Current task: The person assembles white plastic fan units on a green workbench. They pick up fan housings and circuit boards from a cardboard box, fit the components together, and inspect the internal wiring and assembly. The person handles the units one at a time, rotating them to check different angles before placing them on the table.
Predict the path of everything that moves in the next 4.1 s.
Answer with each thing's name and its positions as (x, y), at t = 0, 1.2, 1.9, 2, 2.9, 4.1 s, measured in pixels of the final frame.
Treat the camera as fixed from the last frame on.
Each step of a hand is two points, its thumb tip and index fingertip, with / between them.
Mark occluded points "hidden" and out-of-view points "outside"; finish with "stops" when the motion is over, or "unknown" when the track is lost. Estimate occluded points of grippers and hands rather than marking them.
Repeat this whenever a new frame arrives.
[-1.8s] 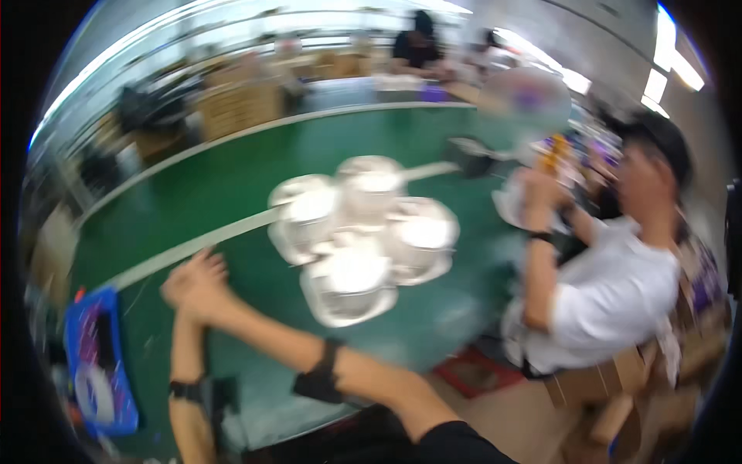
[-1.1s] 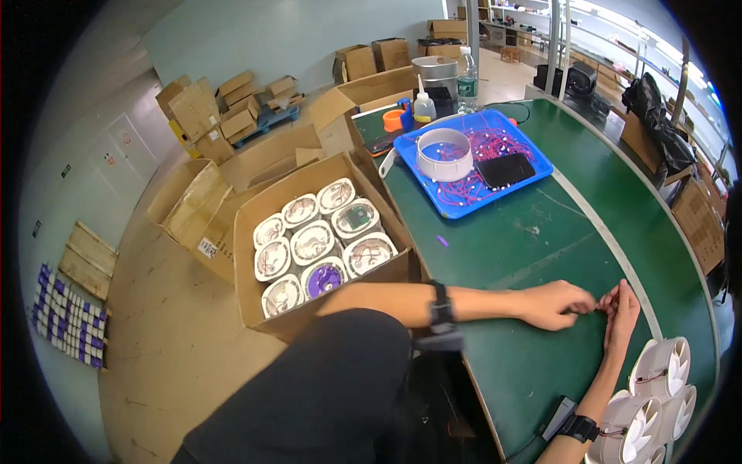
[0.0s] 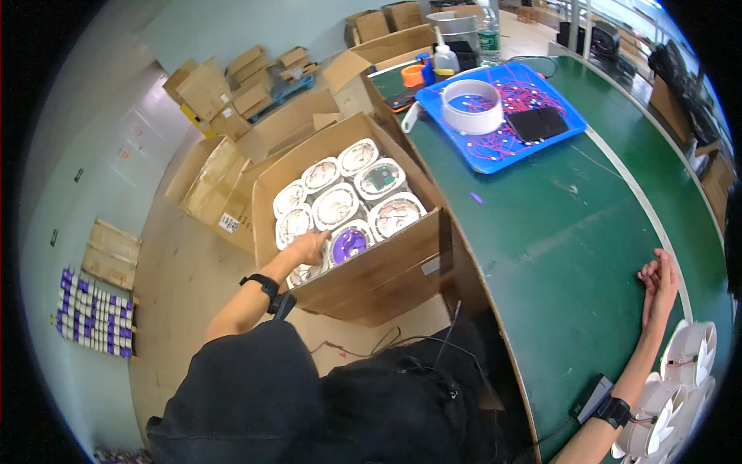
white fan unit with orange stain: (304, 274) hidden (467, 220) (533, 251) (606, 257) (606, 257)
white fan unit with purple insert: (350, 245) (350, 245) (350, 245) (350, 245) (350, 245) (333, 189)
left hand: (318, 257)/(326, 240) (295, 256)/(296, 239) (446, 160)/(464, 131) (512, 209)/(532, 165) (322, 228)/(325, 218) (292, 166)/(312, 168)
right hand: (664, 255)/(655, 250) (652, 242)/(642, 236) (661, 251)/(651, 248) stops

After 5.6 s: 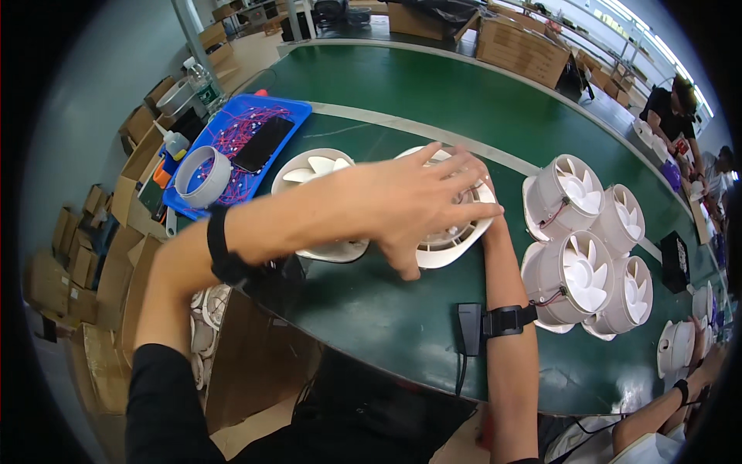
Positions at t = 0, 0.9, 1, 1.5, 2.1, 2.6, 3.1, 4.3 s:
white fan unit with orange stain: (446, 211) (439, 143) (461, 118) (553, 76) (551, 88) (579, 114) (574, 123) (555, 104)
left hand: (412, 258)/(497, 201) (409, 203)/(455, 29) (421, 171)/(460, 6) (512, 103)/outside (512, 63)/outside (524, 104)/outside unknown
right hand: (461, 149)/(439, 156) (492, 127)/(450, 122) (544, 118)/(473, 95) (664, 97)/(603, 37) (640, 124)/(603, 42) (671, 153)/(621, 60) (653, 155)/(626, 61) (617, 137)/(616, 64)

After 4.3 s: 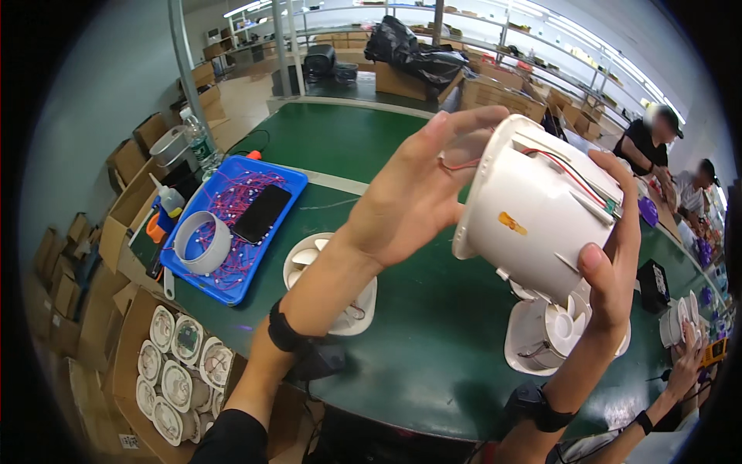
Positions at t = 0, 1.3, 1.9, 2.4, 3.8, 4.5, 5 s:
white fan unit with orange stain: (540, 209) (514, 193) (499, 243) (479, 247) (530, 226) (519, 227) (518, 227)
left hand: (432, 105)/(496, 114) (495, 163)/(488, 120) (480, 152)/(501, 151) (476, 166)/(496, 170) (517, 218)/(498, 171) (484, 205)/(487, 175) (490, 199)/(486, 175)
right hand: (589, 248)/(595, 155) (509, 271)/(562, 166) (495, 349)/(566, 187) (489, 338)/(531, 189) (561, 206)/(572, 159) (555, 198)/(560, 162) (552, 199)/(559, 164)

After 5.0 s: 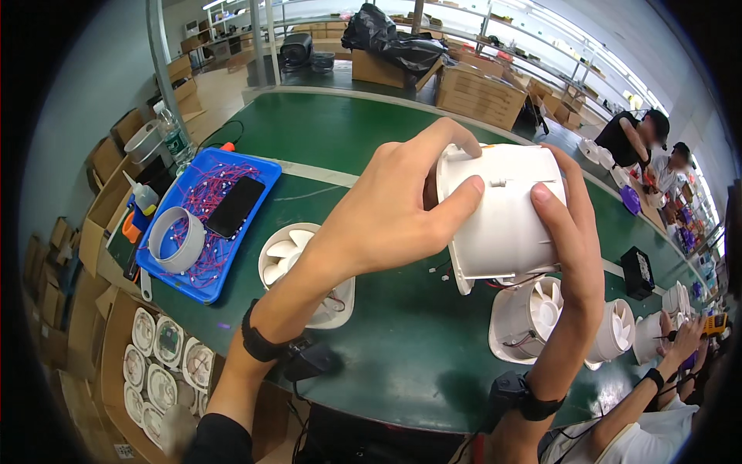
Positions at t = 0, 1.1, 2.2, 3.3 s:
white fan unit with orange stain: (502, 215) (452, 169) (493, 172) (441, 231)
left hand: (472, 185)/(467, 160) (371, 113)/(414, 114) (402, 167)/(384, 50) (403, 243)/(420, 197)
right hand: (539, 185)/(544, 150) (459, 229)/(551, 108) (462, 265)/(574, 116) (436, 234)/(440, 181)

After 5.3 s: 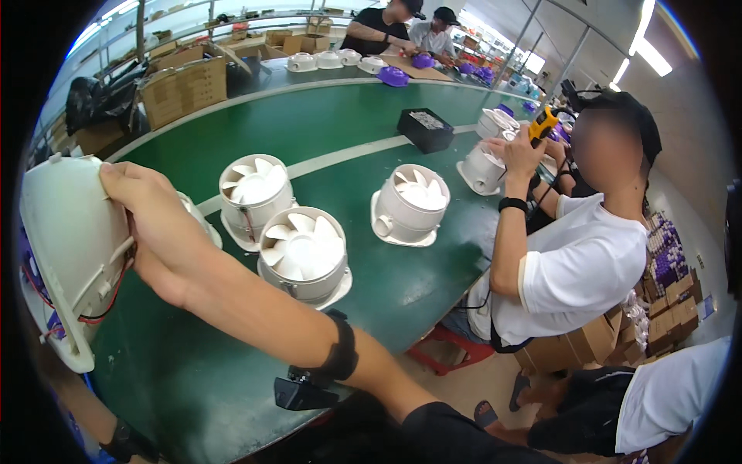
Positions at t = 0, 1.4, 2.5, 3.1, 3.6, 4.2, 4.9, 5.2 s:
white fan unit with purple insert: (75, 255) (113, 222) (120, 215) (131, 215) (149, 191) (151, 203) (148, 184) (151, 184)
right hand: (105, 166)/(91, 184) (119, 163)/(169, 71) (115, 200)/(162, 92) (113, 192)/(172, 110) (179, 102)/(162, 131) (167, 117)/(153, 131) (141, 168)/(181, 106) (146, 165)/(183, 104)

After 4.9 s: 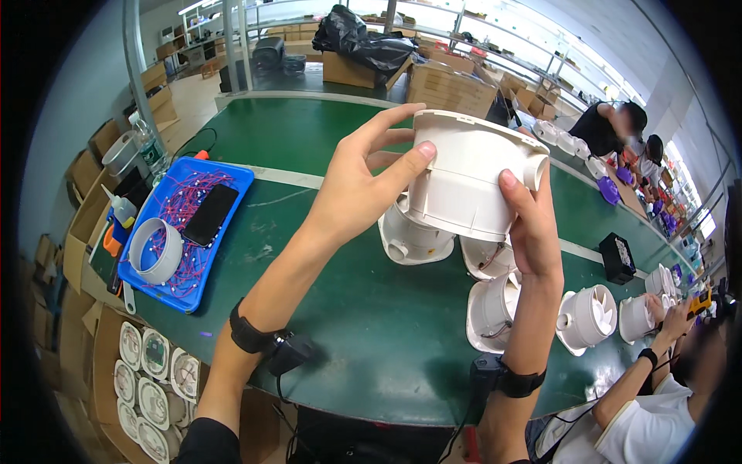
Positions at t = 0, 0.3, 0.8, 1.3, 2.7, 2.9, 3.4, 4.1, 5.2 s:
white fan unit with purple insert: (473, 175) (476, 177) (478, 179) (497, 188) (408, 172) (447, 183) (396, 321) (399, 320) (458, 295)
left hand: (426, 148)/(420, 110) (425, 152)/(422, 109) (421, 162)/(418, 120) (419, 133)/(442, 154) (336, 139)/(357, 135) (402, 227)/(414, 110) (365, 351)/(397, 336) (372, 293)/(389, 254) (461, 267)/(480, 234)
right hand: (507, 171)/(518, 136) (513, 174)/(520, 136) (497, 208)/(523, 145) (559, 170)/(520, 145) (494, 196)/(492, 120) (540, 190)/(528, 132) (446, 206)/(444, 195) (472, 286)/(459, 252) (519, 281)/(522, 260)

